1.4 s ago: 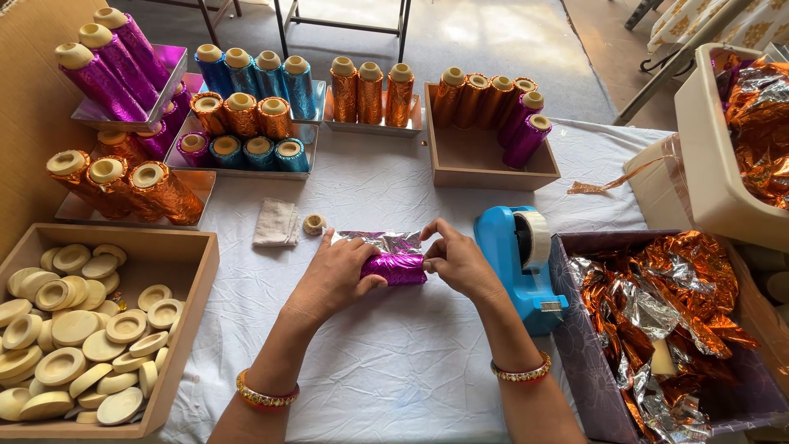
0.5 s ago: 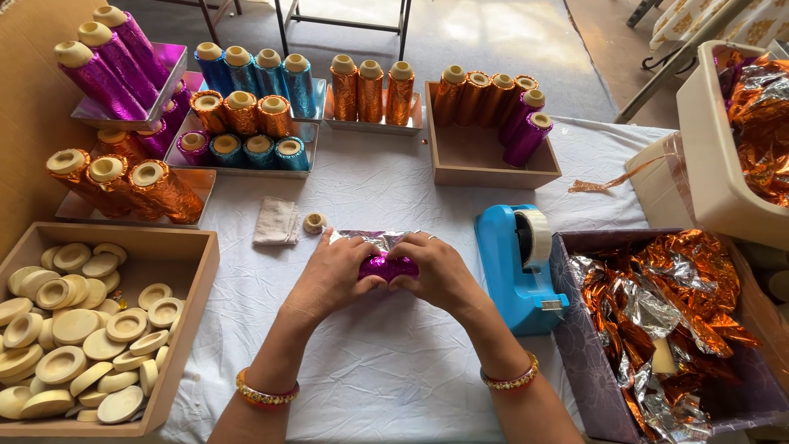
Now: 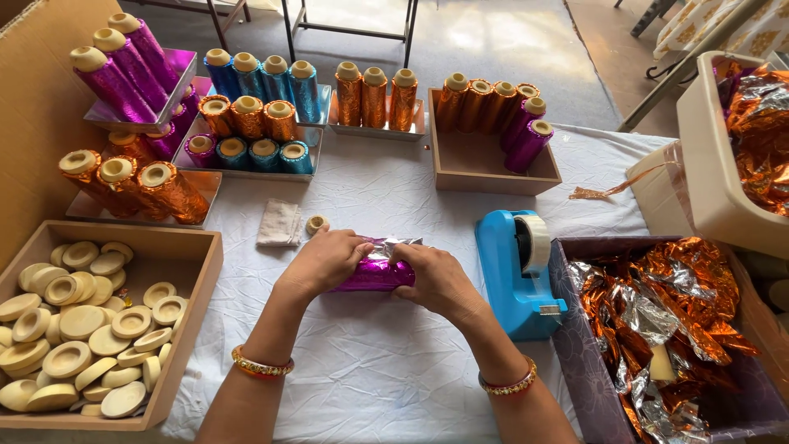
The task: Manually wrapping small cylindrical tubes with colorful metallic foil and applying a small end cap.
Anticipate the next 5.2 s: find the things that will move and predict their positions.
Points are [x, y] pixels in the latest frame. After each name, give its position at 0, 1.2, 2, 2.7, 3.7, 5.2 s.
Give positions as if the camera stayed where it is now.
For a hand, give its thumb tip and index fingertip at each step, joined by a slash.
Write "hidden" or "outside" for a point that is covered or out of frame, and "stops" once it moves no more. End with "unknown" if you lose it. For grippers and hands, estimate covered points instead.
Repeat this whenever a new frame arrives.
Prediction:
left hand: [369, 244]/[366, 249] [379, 241]/[373, 239] [380, 245]/[374, 243] [379, 281]/[378, 265] [375, 286]/[371, 265] [385, 260]/[393, 246]
right hand: [394, 297]/[396, 264] [389, 298]/[393, 264] [392, 290]/[379, 269] [407, 258]/[397, 250] [399, 289]/[399, 266] [397, 299]/[398, 272]

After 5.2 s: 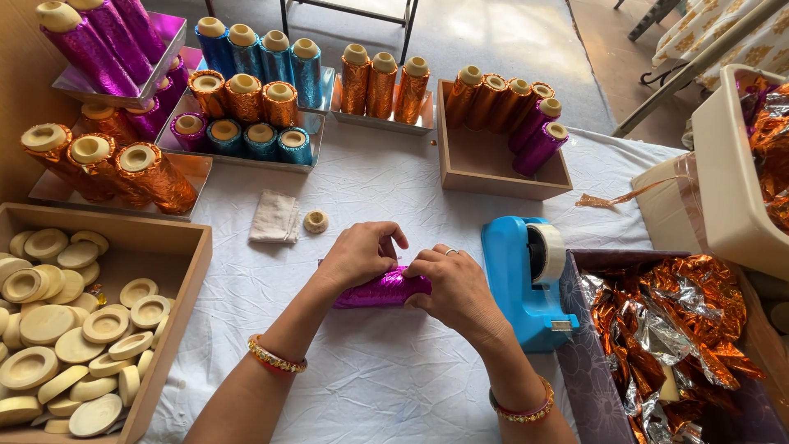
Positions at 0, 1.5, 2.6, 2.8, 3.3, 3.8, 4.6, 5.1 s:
tube wrapped in magenta foil: [381, 290] [382, 291] [377, 291] [377, 291] [374, 280] [406, 235] stops
left hand: [393, 264]/[401, 249] [390, 260]/[412, 251] [349, 269]/[344, 270] [372, 264]/[369, 256] [367, 251]/[383, 243] [397, 256]/[397, 209] [404, 248]/[395, 227] [411, 240]/[396, 219]
right hand: [405, 307]/[407, 278] [402, 308]/[417, 263] [400, 308]/[403, 277] [401, 306]/[405, 276] [408, 303]/[401, 266] [411, 258]/[404, 230] [414, 256]/[420, 227] [415, 252]/[432, 227]

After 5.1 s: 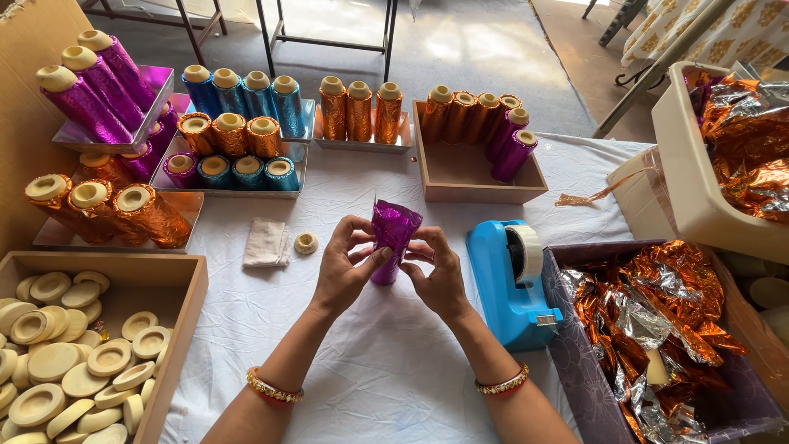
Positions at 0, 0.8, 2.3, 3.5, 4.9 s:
tube wrapped in magenta foil: [391, 244] [389, 255] [389, 258] stops
left hand: [391, 251]/[375, 232] [391, 257]/[393, 241] [394, 252]/[396, 238] [395, 254]/[384, 243] [377, 250]/[392, 231]
right hand: [399, 262]/[411, 237] [397, 267]/[395, 241] [400, 266]/[408, 237] [401, 269]/[407, 236] [385, 270]/[390, 257]

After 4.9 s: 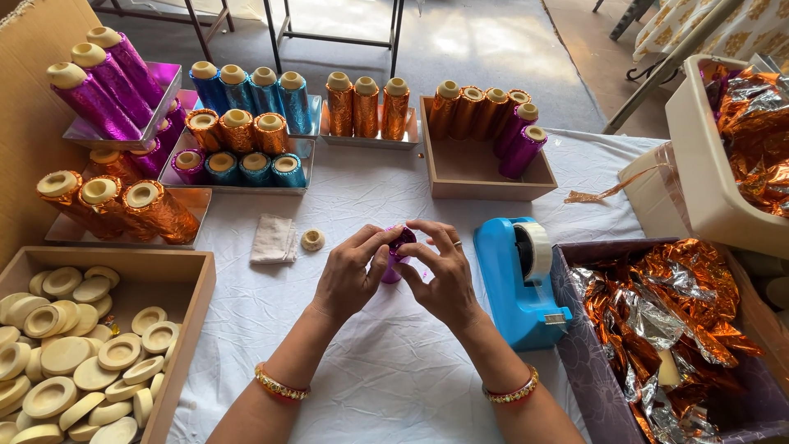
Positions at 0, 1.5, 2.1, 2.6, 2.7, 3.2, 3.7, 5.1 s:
tube wrapped in magenta foil: [394, 257] [391, 251] [402, 245] [398, 207] stops
small off-white cloth: [274, 241] [274, 241] [279, 240] [282, 239] [283, 234] [346, 263] [367, 235] [382, 227]
small wooden end cap: [312, 239] [312, 239] [312, 239] [312, 239] [312, 239] [334, 238] [355, 238] [373, 235]
left hand: [385, 245]/[401, 226] [397, 276]/[400, 234] [306, 227]/[308, 204] [291, 242]/[277, 226] [286, 236]/[277, 218] [325, 245]/[327, 221] [367, 243]/[370, 229] [383, 239]/[375, 227]
right hand: [393, 265]/[398, 253] [394, 264]/[392, 245] [387, 261]/[406, 218] [384, 229]/[421, 181] [394, 225]/[432, 187] [362, 271]/[356, 252] [376, 246]/[370, 222] [386, 240]/[384, 210]

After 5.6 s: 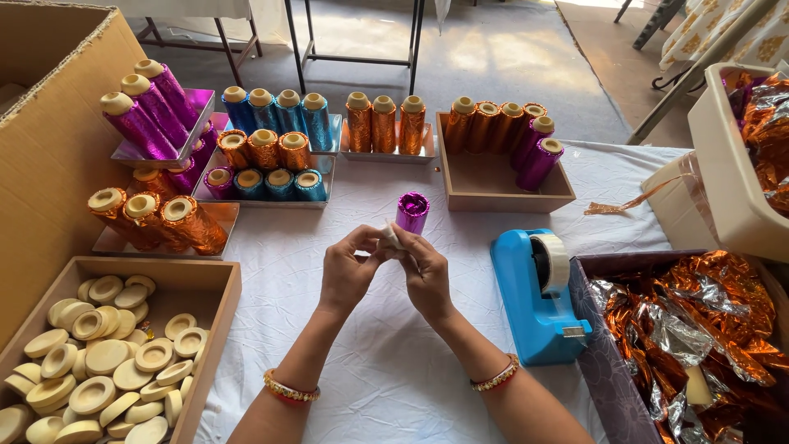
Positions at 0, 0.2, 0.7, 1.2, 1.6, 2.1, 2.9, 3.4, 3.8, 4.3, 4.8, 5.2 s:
small off-white cloth: [392, 242] [389, 240] [392, 235] [394, 238] [389, 241] [398, 235] [394, 253] [401, 253] [387, 263] [400, 276] [386, 267] [398, 275]
left hand: [389, 250]/[387, 239] [389, 249]/[384, 241] [390, 252]/[389, 242] [390, 250]/[388, 245] [390, 251]/[389, 241] [383, 243]/[381, 241] [386, 257]/[382, 229] [371, 241]/[385, 235] [367, 238]/[381, 250] [387, 267]/[387, 242] [376, 252]/[385, 256] [388, 269]/[389, 245]
right hand: [397, 251]/[394, 222] [393, 253]/[384, 230] [395, 253]/[393, 224] [394, 253]/[393, 225] [394, 254]/[388, 230] [400, 250]/[397, 223] [389, 257]/[388, 243] [402, 253]/[402, 242] [386, 267]/[384, 254] [396, 259]/[384, 257] [383, 278]/[382, 267] [394, 259]/[385, 257]

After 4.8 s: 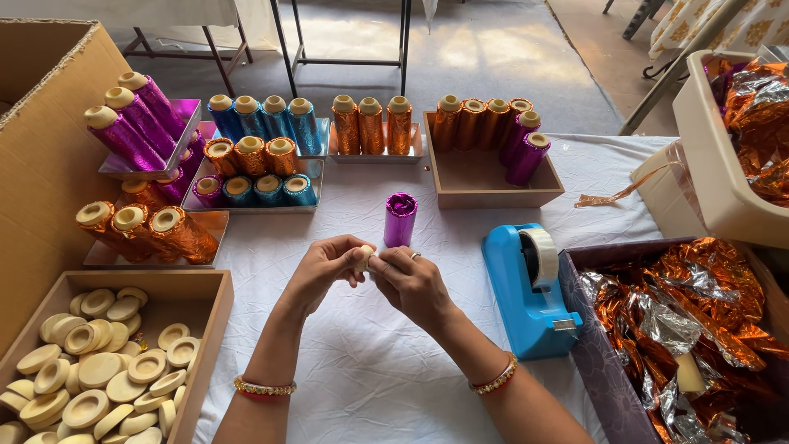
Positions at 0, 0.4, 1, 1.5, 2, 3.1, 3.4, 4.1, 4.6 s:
small off-white cloth: [374, 264] [387, 272] [363, 282] [373, 286] [371, 285] [364, 281] [364, 282] [365, 283] [369, 287]
left hand: [363, 249]/[374, 254] [376, 266]/[377, 242] [358, 246]/[382, 223] [360, 253]/[351, 198] [358, 246]/[341, 198] [357, 256]/[348, 201] [368, 243]/[378, 220] [353, 251]/[328, 200] [342, 239]/[319, 197]
right hand: [371, 275]/[369, 265] [382, 256]/[373, 254] [361, 278]/[359, 267] [369, 272]/[359, 269] [362, 280]/[361, 269] [359, 288]/[357, 277] [367, 278]/[362, 267] [368, 280]/[363, 268] [360, 275]/[352, 271]

